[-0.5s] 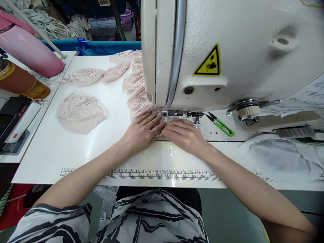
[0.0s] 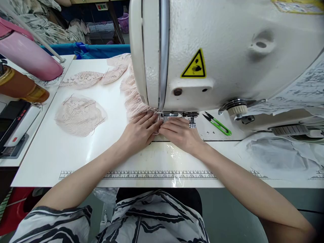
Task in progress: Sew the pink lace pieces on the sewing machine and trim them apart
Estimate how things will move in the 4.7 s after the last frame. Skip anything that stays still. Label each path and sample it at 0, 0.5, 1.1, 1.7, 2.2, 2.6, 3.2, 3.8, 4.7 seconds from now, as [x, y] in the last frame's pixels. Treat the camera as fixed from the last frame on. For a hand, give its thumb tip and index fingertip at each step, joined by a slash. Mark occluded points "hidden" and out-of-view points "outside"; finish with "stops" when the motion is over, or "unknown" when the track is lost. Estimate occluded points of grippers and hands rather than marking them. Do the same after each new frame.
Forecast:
round pink lace piece: [80, 115] [80, 115] [80, 115] [80, 115] [80, 115] [80, 115] [80, 115] [80, 115] [86, 134]
left hand: [156, 130]/[163, 121] [156, 130]/[162, 122] [155, 128]/[162, 119] [151, 128]/[159, 121] [151, 127]/[158, 119] [154, 130]/[159, 120] [156, 128]/[159, 119] [157, 128]/[159, 117] [115, 151]/[109, 134]
right hand: [162, 131]/[159, 134] [171, 125]/[166, 129] [168, 122]/[166, 123] [163, 133]/[160, 127] [163, 131]/[161, 124] [164, 129]/[162, 122] [164, 129]/[162, 121] [166, 126]/[165, 118] unknown

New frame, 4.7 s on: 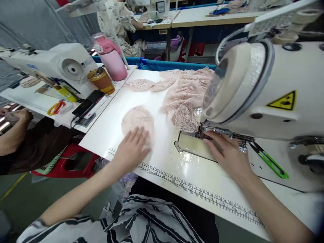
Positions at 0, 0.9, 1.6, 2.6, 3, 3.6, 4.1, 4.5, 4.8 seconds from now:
round pink lace piece: [138, 125] [192, 159] [190, 153] [185, 145] [193, 135] [189, 129] stops
left hand: [150, 146]/[149, 131] [197, 148]/[201, 138] [193, 142]/[199, 133] [166, 164]/[174, 161] [188, 150]/[189, 145] [192, 145]/[202, 139] [186, 143]/[198, 138] [185, 141]/[197, 136] [186, 139]/[197, 136]

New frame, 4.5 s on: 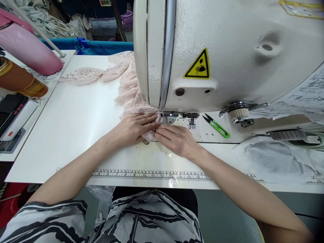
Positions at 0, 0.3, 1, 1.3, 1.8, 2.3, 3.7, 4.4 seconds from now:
left hand: [148, 131]/[159, 123] [149, 129]/[160, 122] [153, 134]/[159, 121] [155, 134]/[160, 121] [157, 132]/[161, 120] [150, 131]/[160, 124] [151, 132]/[156, 120] [155, 133]/[159, 122]
right hand: [160, 133]/[157, 135] [161, 132]/[158, 135] [165, 129]/[162, 133] [167, 128]/[164, 129] [169, 126]/[166, 125] [164, 129]/[159, 130] [164, 129]/[161, 132] [167, 128]/[162, 127]

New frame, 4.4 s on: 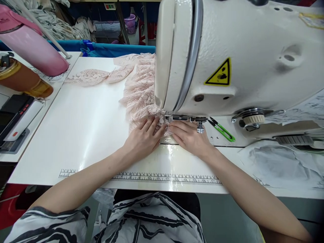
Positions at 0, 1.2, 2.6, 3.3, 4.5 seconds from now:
left hand: [160, 136]/[164, 124] [155, 130]/[162, 126] [159, 141]/[166, 128] [158, 139]/[165, 127] [160, 138]/[168, 125]
right hand: [172, 130]/[167, 129] [171, 131]/[163, 131] [166, 141]/[164, 144] [164, 141]/[163, 144] [173, 132]/[170, 136]

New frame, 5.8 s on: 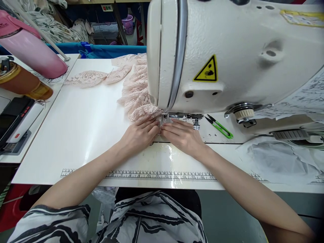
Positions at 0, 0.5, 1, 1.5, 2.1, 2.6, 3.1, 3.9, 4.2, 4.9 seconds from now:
round pink lace piece: [145, 113] [146, 113] [146, 112] [145, 110] [144, 110] [143, 109] [142, 110] [142, 109] [144, 106] [136, 105]
left hand: [156, 131]/[158, 130] [156, 128]/[160, 126] [157, 130]/[164, 124] [157, 130]/[164, 122] [159, 130]/[164, 121] [158, 130]/[163, 120] [159, 129]/[163, 119] [158, 129]/[162, 117] [158, 129]/[161, 116] [149, 115]/[153, 108]
right hand: [167, 131]/[161, 134] [169, 128]/[164, 130] [171, 124]/[167, 124] [170, 122]/[166, 123] [166, 129]/[165, 126] [167, 130]/[165, 124] [166, 129]/[163, 123] [171, 124]/[172, 119] [172, 122]/[174, 117] [170, 121]/[173, 117]

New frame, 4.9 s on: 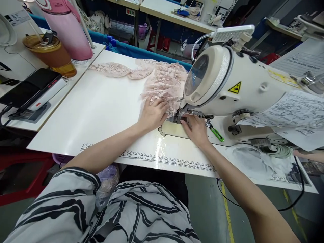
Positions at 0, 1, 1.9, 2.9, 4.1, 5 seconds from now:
round pink lace piece: [157, 101] [163, 105] [149, 102] [146, 108] [104, 186] [122, 183]
chain of pink lace pieces: [165, 78] [165, 78] [165, 78] [165, 78] [149, 100] [151, 102]
green thread snips: [216, 132] [216, 132] hidden hidden [142, 174] [158, 162]
left hand: [168, 112]/[170, 107] [173, 122]/[180, 120] [162, 121]/[159, 119] [163, 127]/[159, 126] [77, 182]/[105, 170] [100, 180]/[116, 171]
right hand: [183, 120]/[183, 117] [184, 119]/[183, 115] [217, 132]/[210, 124] [182, 129]/[175, 125] [127, 175]/[126, 177] [144, 162]/[144, 164]

